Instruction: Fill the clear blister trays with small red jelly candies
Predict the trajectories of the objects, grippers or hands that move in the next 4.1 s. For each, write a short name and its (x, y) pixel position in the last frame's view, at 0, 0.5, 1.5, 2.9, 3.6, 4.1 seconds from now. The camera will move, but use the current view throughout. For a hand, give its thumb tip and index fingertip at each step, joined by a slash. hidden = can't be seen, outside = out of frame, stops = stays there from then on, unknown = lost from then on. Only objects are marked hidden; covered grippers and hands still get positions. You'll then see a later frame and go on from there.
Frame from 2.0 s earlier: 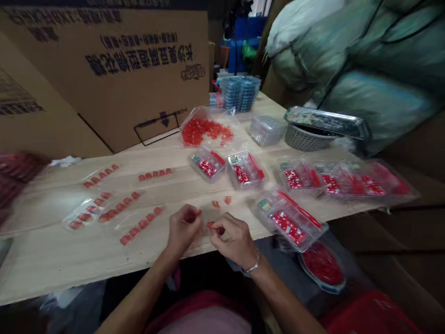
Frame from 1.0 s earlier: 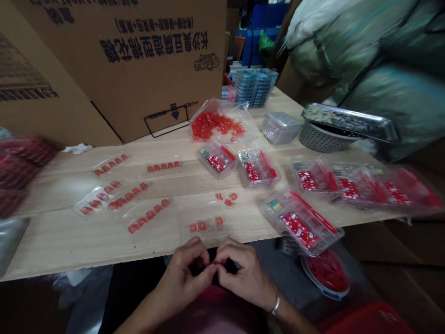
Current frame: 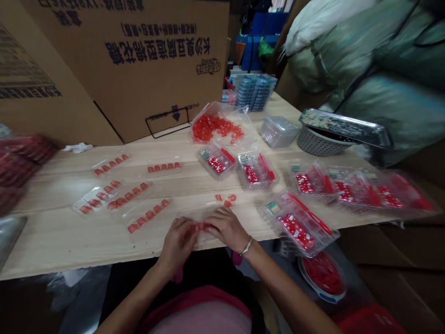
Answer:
clear blister tray with red candies: (202, 227) (202, 223) (196, 225) (191, 227) (200, 226) (209, 222)
small red jelly candy: (228, 203) (227, 203) (188, 261) (175, 228) hidden hidden
pair of red jelly candies: (225, 198) (225, 198) (225, 198) (225, 198) (223, 197) (235, 124)
left hand: (198, 231)/(202, 228) (201, 232)/(203, 229) (197, 268)/(191, 268) (182, 230)/(187, 228) (186, 234)/(192, 236) (196, 230)/(199, 235)
right hand: (203, 229)/(205, 227) (231, 210)/(227, 213) (202, 267)/(199, 270) (210, 233)/(199, 227) (220, 199)/(213, 197) (237, 125)/(227, 121)

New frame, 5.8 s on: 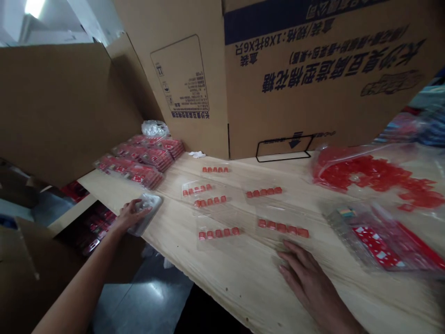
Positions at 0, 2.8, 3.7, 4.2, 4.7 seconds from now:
clear blister tray: (144, 210) (305, 281) (305, 273) stops
clear blister tray: hidden (250, 290) outside outside outside
left hand: (150, 207)/(141, 202) outside outside outside outside
right hand: (282, 268)/(276, 256) (308, 332)/(294, 325) outside outside outside/(323, 322)

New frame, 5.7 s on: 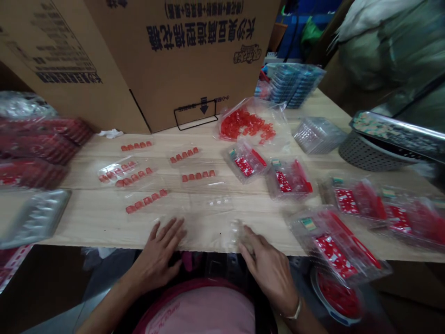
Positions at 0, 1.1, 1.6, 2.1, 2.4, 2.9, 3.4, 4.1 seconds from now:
clear blister tray: (169, 232) (159, 218) (161, 219) (154, 209) (150, 207) stops
clear blister tray: (226, 236) (222, 231) (228, 226) stops
clear blister tray: hidden hidden hidden (30, 218) (175, 233) (170, 230) stops
right hand: (242, 242)/(241, 225) (228, 228)/(226, 214) (169, 247)/(165, 225) (168, 225)/(164, 207) (201, 235)/(193, 236) (199, 243)/(193, 240) (195, 239)/(196, 242) (192, 237)/(195, 235)

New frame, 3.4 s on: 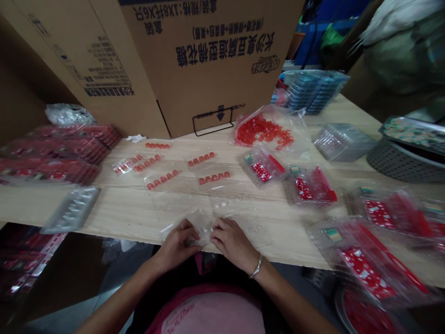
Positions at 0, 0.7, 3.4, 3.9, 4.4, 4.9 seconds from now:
clear blister tray: (247, 230) (247, 230) (247, 230) (247, 230) (238, 237) (231, 228)
clear blister tray: (189, 226) (188, 228) hidden hidden (170, 228) hidden
handful of red jelly candies: hidden hidden hidden hidden (276, 137) (274, 206)
right hand: (212, 240)/(212, 242) (209, 238)/(211, 236) (256, 136)/(253, 134) unknown

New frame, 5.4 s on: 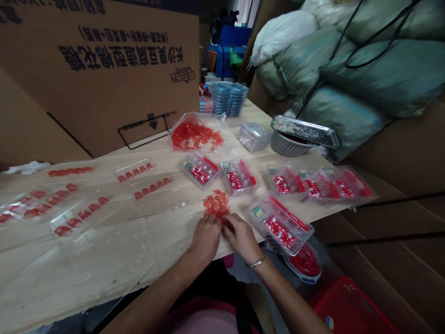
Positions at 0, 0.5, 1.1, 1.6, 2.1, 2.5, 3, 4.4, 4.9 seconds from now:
small red jelly candy: (222, 219) (202, 240) (206, 242) (202, 258) (202, 235) (205, 239) stops
small red jelly candy: hidden hidden hidden hidden hidden (228, 219) (203, 262) (200, 289) (205, 289)
left hand: (218, 225)/(221, 226) (185, 251)/(187, 245) (188, 253)/(191, 245) (204, 257)/(199, 255) (192, 245)/(198, 238) (195, 250)/(200, 240) (206, 269)/(203, 264) (205, 296)/(200, 292) (208, 298)/(203, 295)
right hand: (226, 227)/(218, 223) (206, 242)/(202, 244) (211, 245)/(205, 248) (208, 265)/(205, 272) (207, 239)/(202, 244) (230, 224)/(227, 225) (206, 264)/(206, 264) (203, 288)/(204, 289) (210, 286)/(215, 286)

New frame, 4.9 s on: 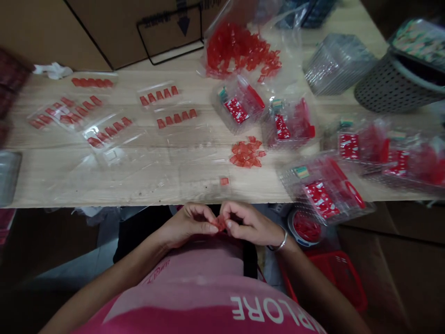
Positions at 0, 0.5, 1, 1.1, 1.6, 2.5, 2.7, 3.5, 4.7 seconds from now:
small red jelly candy: (220, 224) (218, 221) (211, 183) (211, 182) (216, 183) stops
small red jelly candy: hidden hidden hidden hidden (245, 167) (222, 190) (222, 195) (216, 215) (205, 185)
left hand: (220, 231)/(215, 226) (219, 223)/(215, 227) (207, 189)/(210, 186) (206, 188)/(210, 189) (220, 187)/(224, 176) (226, 200)/(219, 191) (222, 200)/(217, 194) (216, 216)/(213, 215) (203, 186)/(205, 181)
right hand: (223, 222)/(228, 223) (219, 222)/(223, 219) (211, 188)/(213, 190) (211, 186)/(213, 187) (245, 172)/(246, 168) (235, 193)/(228, 194) (234, 194)/(224, 195) (212, 221)/(222, 219) (223, 182)/(218, 179)

